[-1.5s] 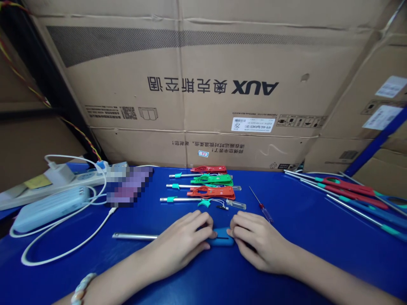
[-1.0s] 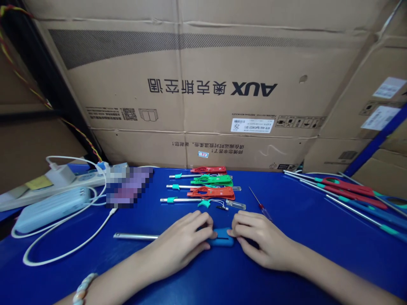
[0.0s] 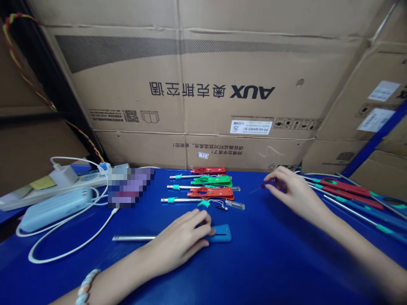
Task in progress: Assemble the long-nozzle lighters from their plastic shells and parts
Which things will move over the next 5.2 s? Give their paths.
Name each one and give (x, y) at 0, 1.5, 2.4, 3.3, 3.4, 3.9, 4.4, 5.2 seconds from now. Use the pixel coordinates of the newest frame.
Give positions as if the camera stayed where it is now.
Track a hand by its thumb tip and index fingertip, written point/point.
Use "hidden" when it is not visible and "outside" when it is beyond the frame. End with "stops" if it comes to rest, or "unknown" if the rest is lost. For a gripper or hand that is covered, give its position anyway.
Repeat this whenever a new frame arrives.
blue long-nozzle lighter: (216, 234) (217, 235) (219, 238) (220, 243) stops
small screwdriver: (263, 186) (229, 208) (234, 216) (235, 220) (236, 219) (236, 221) stops
left hand: (207, 241)/(213, 239) (208, 242)/(215, 239) (209, 246)/(216, 247) (210, 251)/(217, 249) stops
right hand: (266, 184)/(265, 185) (226, 207)/(219, 198) (236, 215)/(223, 194) (232, 219)/(224, 209) (234, 219)/(222, 205) (237, 216)/(219, 204) (235, 220)/(224, 216) (236, 221)/(230, 220)

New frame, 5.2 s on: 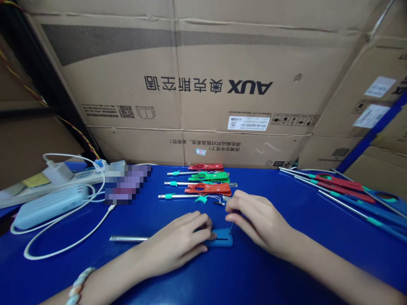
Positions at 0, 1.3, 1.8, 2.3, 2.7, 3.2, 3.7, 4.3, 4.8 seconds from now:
left hand: (205, 246)/(212, 244) (205, 245)/(213, 244) (205, 245)/(212, 244) (207, 247)/(214, 245) (206, 244)/(214, 244) (205, 239)/(215, 238) (206, 248)/(214, 246) (207, 254)/(220, 247) (206, 252)/(218, 247)
right hand: (231, 215)/(226, 215) (230, 214)/(220, 209) (231, 218)/(219, 218) (229, 214)/(230, 207) (233, 214)/(213, 204) (232, 216)/(227, 216) (230, 213)/(228, 215) (231, 213)/(229, 214) (230, 211)/(230, 211)

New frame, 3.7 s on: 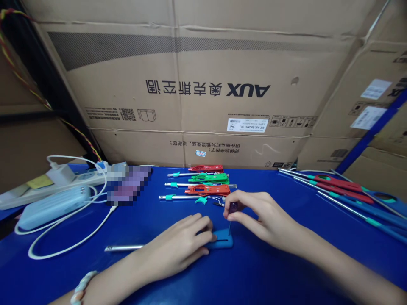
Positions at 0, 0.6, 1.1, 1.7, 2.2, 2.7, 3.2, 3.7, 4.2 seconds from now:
blue long-nozzle lighter: (218, 239) (220, 241) (219, 241) (216, 228) (218, 227) (214, 235) (265, 202) (290, 186) hidden
small screwdriver: (231, 213) (232, 212) (232, 209) (253, 181) (249, 196) (258, 203) stops
left hand: (206, 248)/(214, 245) (207, 254)/(219, 247) (206, 252)/(218, 247) (197, 238)/(221, 229) (199, 232)/(218, 220) (205, 238)/(216, 227) (202, 239)/(215, 228) (199, 234)/(212, 229) (196, 217)/(201, 218)
right hand: (229, 213)/(227, 214) (230, 213)/(228, 214) (230, 211)/(230, 211) (251, 183)/(249, 184) (258, 204)/(249, 201) (224, 255)/(220, 236) unknown

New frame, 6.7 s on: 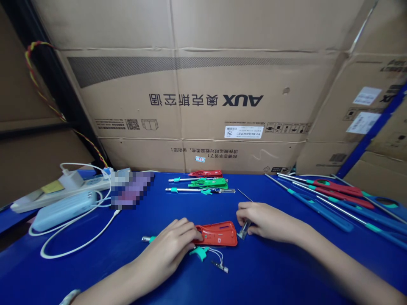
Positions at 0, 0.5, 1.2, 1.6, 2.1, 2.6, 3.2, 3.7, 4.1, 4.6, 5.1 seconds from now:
orange-red lighter shell half: (213, 232) (210, 218) (209, 208) (211, 207) (211, 207) (217, 207) (222, 206) (224, 207) (209, 208) stops
orange-red slotted lighter shell half: (212, 241) (211, 233) (209, 231) (211, 229) (223, 223) (213, 222) stops
clear plastic fuel tank: (244, 230) (245, 244) (242, 240) (242, 240) (242, 240) (243, 241) (244, 240) (246, 241) (233, 225) (223, 221) (226, 234)
left hand: (194, 241)/(201, 245) (192, 224)/(200, 227) (199, 210)/(209, 209) (205, 222)/(209, 226) (220, 239)/(220, 249) (212, 207)/(213, 212) (220, 207)/(221, 209) (222, 207)/(223, 211) (217, 213)/(214, 217) (221, 234)/(213, 242) (222, 232)/(216, 243)
right hand: (252, 231)/(246, 229) (257, 252)/(253, 245) (238, 227)/(241, 235) (229, 228)/(223, 231) (236, 225)/(236, 228) (250, 248)/(252, 238) (250, 251)/(252, 242) (251, 250)/(253, 241) (236, 234)/(239, 230) (222, 232)/(225, 237) (221, 239)/(223, 243)

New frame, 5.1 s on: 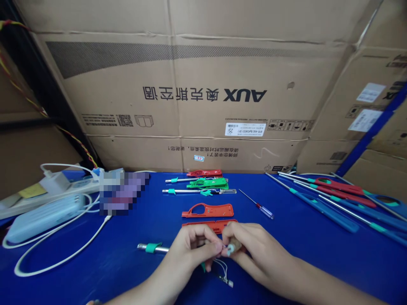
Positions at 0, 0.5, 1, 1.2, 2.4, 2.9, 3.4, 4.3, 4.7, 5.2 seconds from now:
clear plastic fuel tank: (234, 246) (235, 243) (225, 231) (224, 234) (222, 237) (228, 219) (241, 201) (234, 216) (234, 216) (229, 224)
left hand: (229, 243)/(221, 254) (228, 241)/(223, 256) (218, 230)/(216, 242) (218, 231)/(215, 246) (216, 235)/(212, 254) (170, 189)/(166, 179) (189, 198)/(193, 191) (224, 255)/(224, 258) (216, 241)/(219, 251) (216, 231)/(218, 237)
right hand: (226, 248)/(228, 253) (227, 248)/(227, 247) (228, 234)/(220, 241) (227, 235)/(220, 243) (224, 236)/(229, 246) (233, 218)/(234, 225) (243, 200)/(243, 203) (234, 215)/(229, 218) (235, 215)/(229, 219) (230, 221)/(228, 232)

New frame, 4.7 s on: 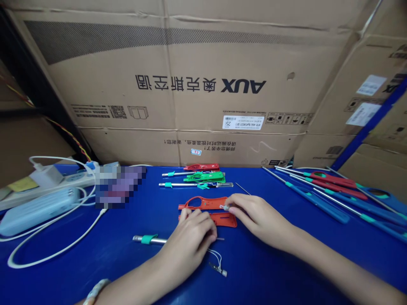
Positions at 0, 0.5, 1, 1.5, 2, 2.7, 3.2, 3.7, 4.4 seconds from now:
clear plastic fuel tank: (229, 208) (225, 216) (221, 223) (221, 225) (221, 226) (220, 227) (220, 227) (219, 230) (219, 233)
left hand: (211, 232)/(214, 242) (211, 223)/(213, 229) (212, 224)/(217, 230) (212, 225)/(213, 234) (211, 225)/(210, 236) (209, 228)/(207, 239) (208, 228)/(207, 239) (209, 229)/(207, 241) (209, 233)/(209, 244)
right hand: (230, 207)/(225, 212) (226, 213)/(223, 224) (222, 222)/(220, 232) (222, 222)/(221, 233) (221, 223)/(220, 234) (222, 226)/(221, 237) (221, 227)/(220, 239) (220, 228)/(221, 240) (219, 232)/(223, 244)

